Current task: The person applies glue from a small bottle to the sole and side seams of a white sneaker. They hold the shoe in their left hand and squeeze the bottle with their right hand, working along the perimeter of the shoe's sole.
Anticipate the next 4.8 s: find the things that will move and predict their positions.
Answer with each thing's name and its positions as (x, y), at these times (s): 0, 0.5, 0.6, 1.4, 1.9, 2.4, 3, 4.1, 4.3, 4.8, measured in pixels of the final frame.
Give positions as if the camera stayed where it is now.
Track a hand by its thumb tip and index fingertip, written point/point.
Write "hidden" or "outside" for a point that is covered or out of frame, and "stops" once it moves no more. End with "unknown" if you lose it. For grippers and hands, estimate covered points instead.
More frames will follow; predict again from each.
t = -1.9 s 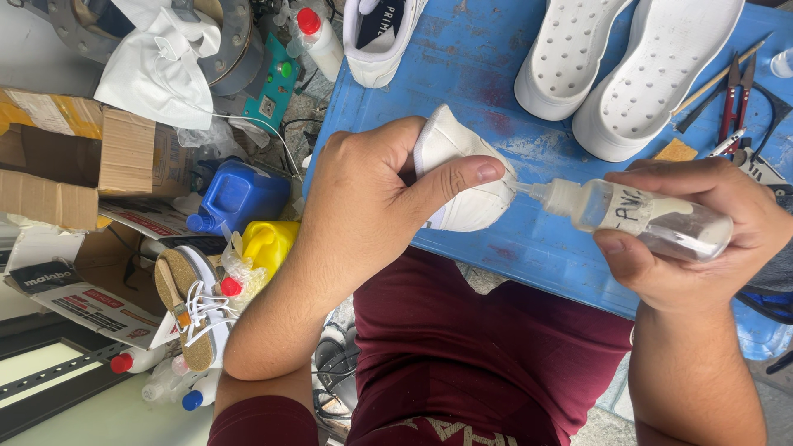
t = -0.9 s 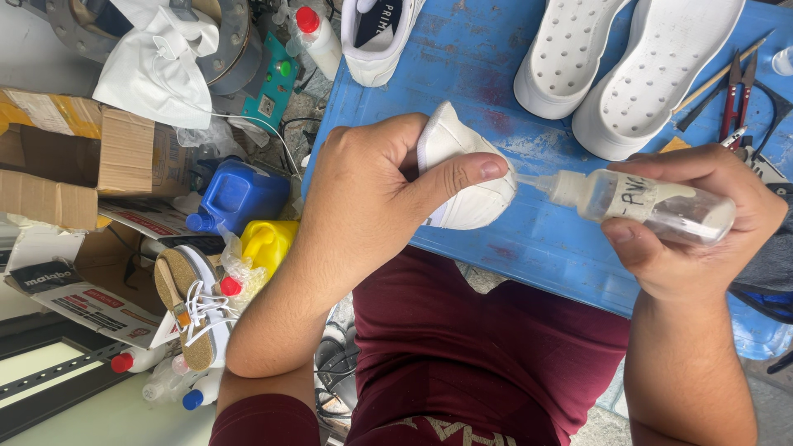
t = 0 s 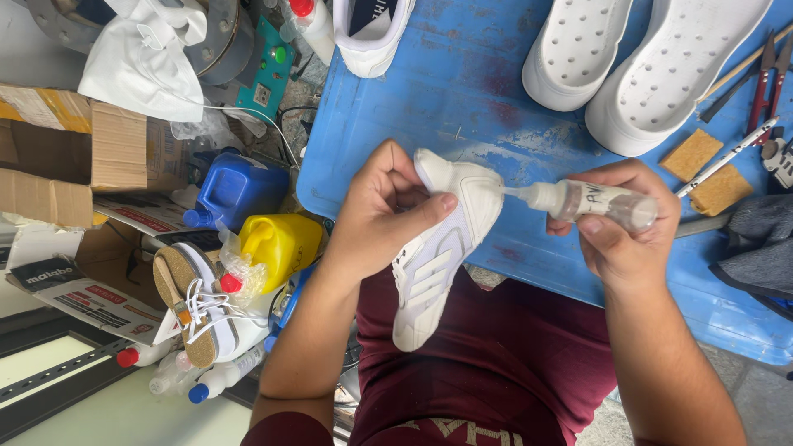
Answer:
white sneaker without outsole: (441, 248) (440, 253) (439, 252) (442, 251) (441, 252) (439, 252) (438, 250) (455, 182) stops
small clear glue bottle: (592, 203) (575, 196) (578, 196) (581, 199) (576, 219) (566, 225) (566, 227) (573, 203) (577, 201) (568, 216)
left hand: (449, 201)/(418, 186) (442, 211)/(413, 199) (442, 211)/(413, 199) (442, 206)/(415, 194) (439, 201)/(414, 192) (437, 195)/(414, 187) (432, 196)/(417, 180) (444, 160)/(430, 111) (447, 159)/(431, 110) (453, 163)/(434, 115)
right hand: (588, 217)/(584, 192) (566, 205)/(566, 191) (566, 206)/(567, 191) (560, 211)/(571, 194) (557, 230)/(568, 208) (551, 238)/(560, 211) (551, 242)/(561, 212) (565, 222)/(567, 191) (568, 219)/(566, 187) (555, 230)/(561, 198)

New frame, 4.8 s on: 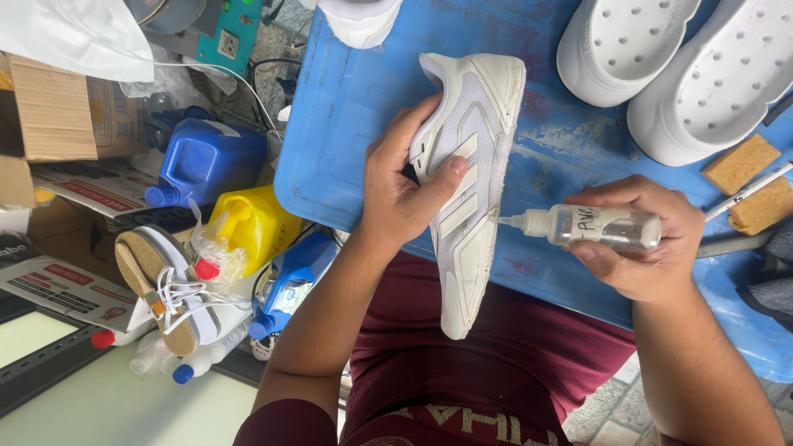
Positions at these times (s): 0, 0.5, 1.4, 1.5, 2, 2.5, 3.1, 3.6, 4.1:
small clear glue bottle: (591, 227) (585, 237) (586, 247) (585, 258) (587, 274) (585, 276) (588, 284) (578, 302) (578, 308)
left hand: (463, 161)/(442, 100) (463, 162)/(441, 99) (462, 159)/(439, 98) (462, 158)/(439, 97) (461, 155)/(441, 93) (462, 153)/(440, 91) (463, 149)/(442, 93) stops
right hand: (574, 241)/(585, 204) (570, 253)/(579, 213) (570, 263)/(582, 223) (571, 275)/(580, 231) (574, 293)/(579, 245) (570, 294)/(578, 248) (571, 299)/(585, 249) (564, 323)/(568, 274) (561, 328)/(566, 279)

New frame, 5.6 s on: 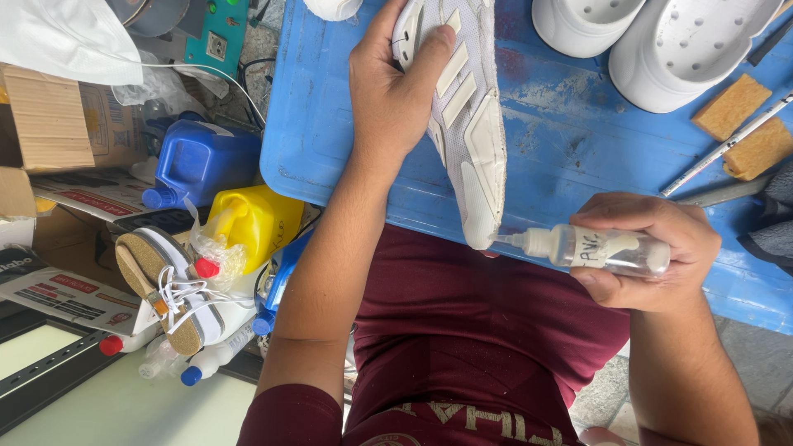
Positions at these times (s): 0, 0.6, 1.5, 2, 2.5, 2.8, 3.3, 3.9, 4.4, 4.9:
white sneaker without outsole: (462, 93) (466, 91) (455, 103) outside outside (554, 13) outside outside outside outside
white sneaker without outsole: (333, 9) (333, 9) (333, 9) (333, 9) (333, 9) (333, 9) (333, 9) (333, 9) outside outside
small clear glue bottle: (597, 250) (596, 251) (609, 240) (642, 243) (694, 232) (673, 172) (626, 94) (669, 55) outside (434, 13)
left hand: (445, 35)/outside (445, 32)/outside (458, 37)/outside (410, 38)/outside outside (472, 39)/(472, 28) (503, 49)/(498, 37) (482, 63)/(511, 34) (318, 3)/outside (278, 73)/(218, 72)
right hand: (574, 265)/(593, 219) (574, 266)/(593, 220) (593, 266)/(610, 218) (624, 269)/(637, 222) (634, 238)/(657, 208) (611, 192)/(634, 154) (573, 63)/(613, 7) (585, 16)/(643, 10) outside (352, 27)/outside

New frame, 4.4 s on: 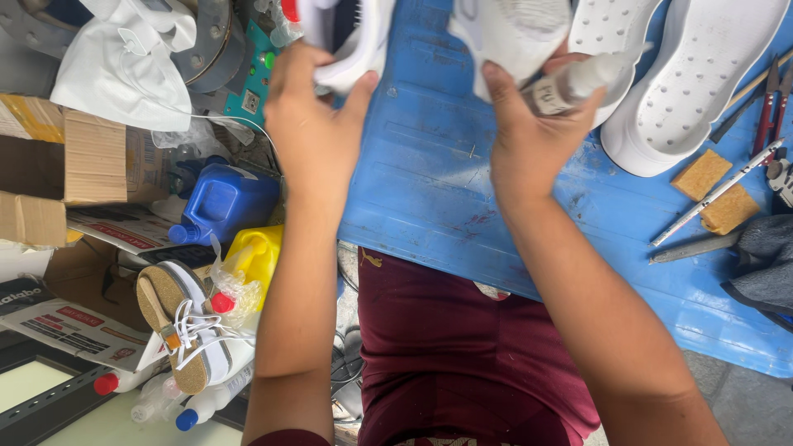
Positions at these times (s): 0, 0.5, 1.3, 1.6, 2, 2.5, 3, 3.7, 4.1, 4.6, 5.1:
white sneaker without outsole: (514, 35) (405, 37) (409, 51) (411, 51) (432, 90) stops
white sneaker without outsole: (347, 35) (310, 62) (297, 62) (283, 63) (477, 177) (519, 229) (492, 218) (488, 261) (505, 338) (510, 336) (511, 333)
small clear glue bottle: (572, 84) (461, 89) (451, 100) (462, 112) (626, 185) (632, 181) (649, 194) (648, 191) (643, 312) (645, 308) (649, 307)
left hand: (372, 77)/(329, 65) (338, 125)/(292, 122) (328, 124)/(275, 119) (316, 141)/(266, 137) (437, 288)/(433, 256) (469, 333)/(460, 309) (448, 273)/(419, 245) (539, 270)/(532, 133) (517, 368)/(535, 283) (522, 362)/(535, 289) (524, 359)/(539, 284)
right hand: (495, 72)/(553, 64) (394, 95)/(444, 72) (383, 110)/(446, 84) (396, 131)/(460, 93) (587, 206)/(603, 163) (582, 209)/(606, 175) (610, 220)/(629, 187) (650, 222)/(641, 176) (661, 355)/(634, 291) (660, 338)/(624, 295) (645, 333)/(627, 294)

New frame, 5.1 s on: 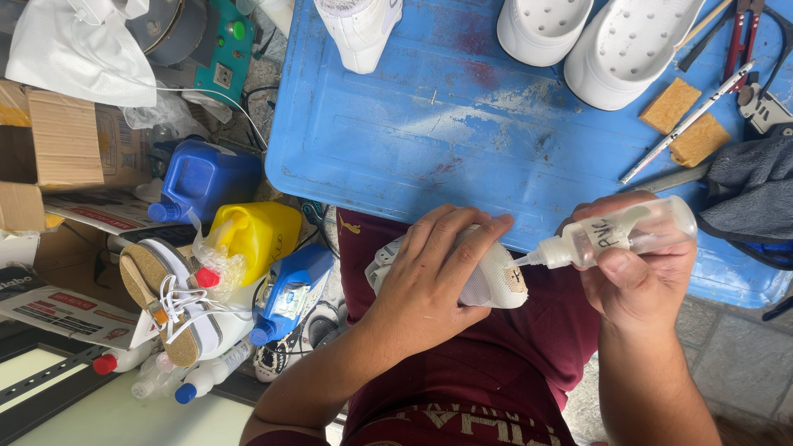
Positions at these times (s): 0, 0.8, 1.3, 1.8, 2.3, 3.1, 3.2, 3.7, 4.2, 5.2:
white sneaker without outsole: (481, 273) (482, 270) (483, 264) (483, 262) (459, 269) (448, 247) stops
small clear glue bottle: (616, 234) (613, 239) (619, 240) (623, 236) (624, 202) (599, 167) (600, 171) (603, 172) (597, 189) (594, 191)
left hand: (499, 300)/(503, 218) (498, 299)/(504, 215) (492, 294)/(502, 208) (498, 296)/(498, 200) (498, 304)/(492, 153) (488, 278)/(491, 135) (488, 279)/(490, 137) (486, 279)/(491, 136) (485, 276)/(490, 134) (480, 263)/(485, 133)
right hand: (612, 259)/(596, 225) (601, 265)/(590, 230) (608, 266)/(590, 234) (612, 259)/(596, 225) (622, 227)/(599, 195) (592, 184)/(582, 163) (593, 189)/(586, 169) (590, 188)/(589, 165) (585, 204)/(585, 175) (579, 204)/(585, 179)

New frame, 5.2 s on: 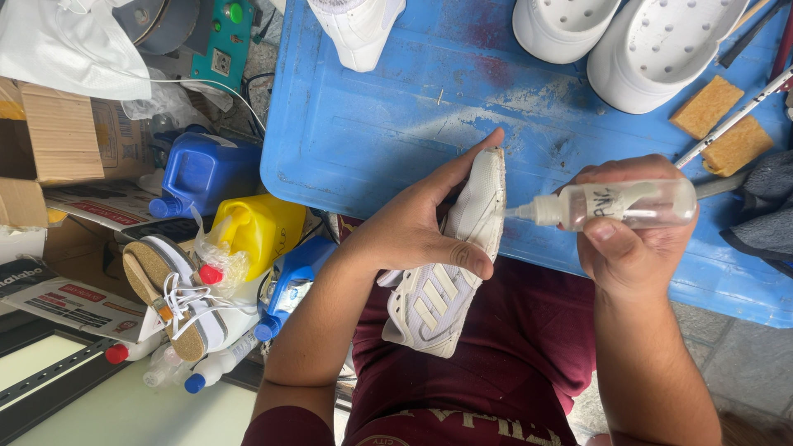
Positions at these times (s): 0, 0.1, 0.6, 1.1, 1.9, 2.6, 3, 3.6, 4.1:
small clear glue bottle: (615, 206) (619, 199) (618, 198) (621, 201) (604, 195) (597, 210) (593, 216) stops
left hand: (486, 281)/(495, 135) (485, 281)/(491, 137) (490, 260)/(475, 111) (460, 171)/(485, 110) (472, 154)/(495, 132) (468, 151)/(492, 130) stops
right hand: (596, 221)/(604, 190) (599, 216)/(604, 185) (603, 220)/(602, 182) (606, 222)/(604, 180) (583, 212)/(594, 177) (572, 229)/(584, 194) (568, 235)/(582, 199) (570, 240)/(580, 205) (565, 240)/(578, 206)

